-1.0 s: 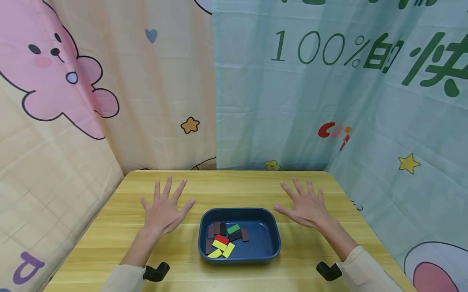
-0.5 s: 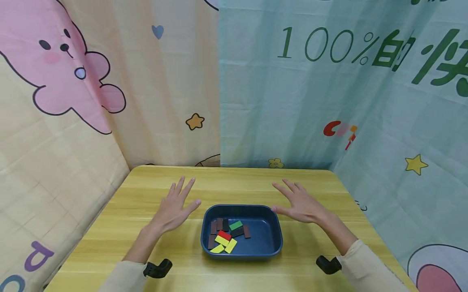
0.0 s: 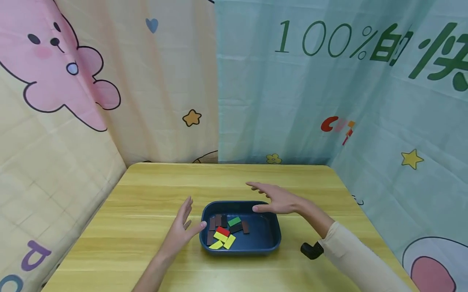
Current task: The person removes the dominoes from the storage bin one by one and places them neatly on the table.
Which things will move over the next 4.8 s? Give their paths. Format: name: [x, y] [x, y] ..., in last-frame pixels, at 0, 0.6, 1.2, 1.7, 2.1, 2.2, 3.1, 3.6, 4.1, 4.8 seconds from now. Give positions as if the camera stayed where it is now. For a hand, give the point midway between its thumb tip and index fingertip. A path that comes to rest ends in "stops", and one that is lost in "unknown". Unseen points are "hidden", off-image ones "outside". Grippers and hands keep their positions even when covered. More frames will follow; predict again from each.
brown domino: [246, 227] [246, 227] [245, 227] [245, 225] [252, 216] [255, 214] [283, 207] [286, 213] stops
left hand: [196, 210] [206, 233] unknown
right hand: [248, 197] [237, 219] [240, 231] [241, 230] [248, 220] [251, 217] [280, 209] [283, 216] [283, 213] [272, 204]

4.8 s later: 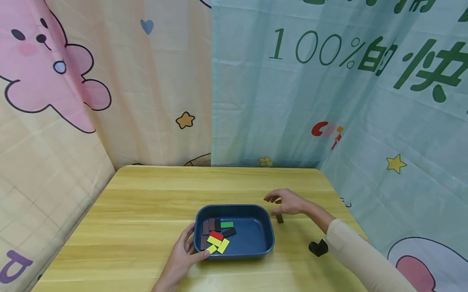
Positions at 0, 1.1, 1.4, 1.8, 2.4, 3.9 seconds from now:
black domino: [229, 232] [229, 232] [229, 232] [228, 233] [228, 230] [261, 201]
right hand: [266, 208] [230, 222] [224, 228] [224, 232] [223, 236] [260, 204]

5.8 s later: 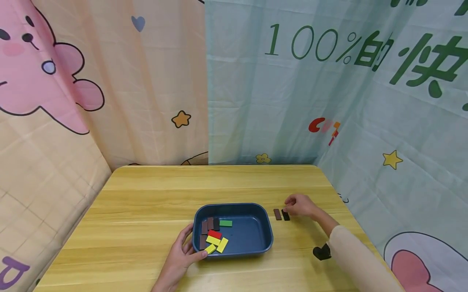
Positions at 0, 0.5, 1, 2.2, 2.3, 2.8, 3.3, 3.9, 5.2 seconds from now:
green domino: [226, 223] [226, 223] [226, 223] [226, 223] [226, 223] [226, 223] [222, 227] [222, 226] [250, 207]
right hand: [284, 209] [279, 204] [267, 202] [229, 216] [228, 219] [222, 223] [221, 229] [221, 228] [250, 206]

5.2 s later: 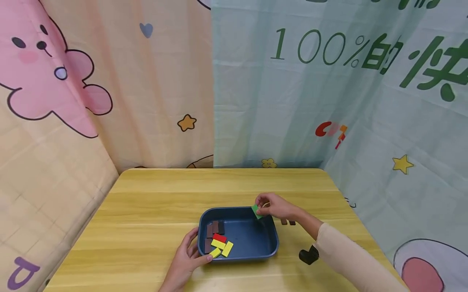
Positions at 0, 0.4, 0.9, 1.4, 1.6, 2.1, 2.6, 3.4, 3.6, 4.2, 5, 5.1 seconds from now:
green domino: [257, 212] [271, 206] [290, 209] [300, 217] stops
right hand: [256, 211] [271, 205] [290, 208] [300, 217] [299, 219] [299, 220] [298, 217] [278, 210] [271, 209] [241, 215] [225, 236] [224, 240]

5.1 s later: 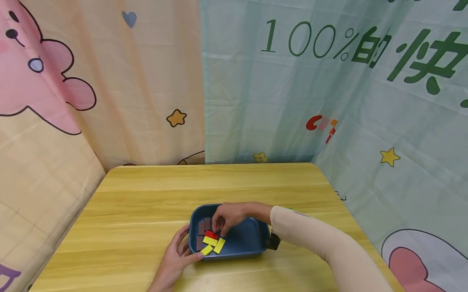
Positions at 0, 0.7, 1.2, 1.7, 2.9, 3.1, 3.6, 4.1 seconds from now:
yellow domino: [219, 245] [219, 246] [217, 238] [218, 220] [251, 199] [257, 198] [276, 198] [293, 203]
right hand: [216, 236] [218, 246] [218, 239] [220, 223] [252, 204] [259, 203] [277, 202] [294, 207]

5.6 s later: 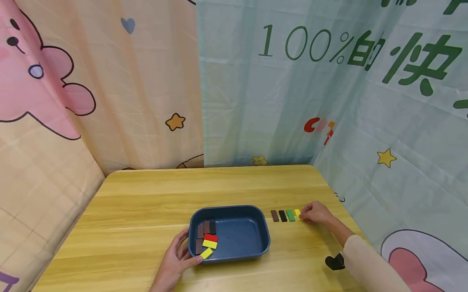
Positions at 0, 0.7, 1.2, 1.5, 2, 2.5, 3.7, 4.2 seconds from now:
right hand: [300, 217] [283, 208] [265, 207] [255, 209] [242, 211] [228, 216] [206, 236] [206, 240]

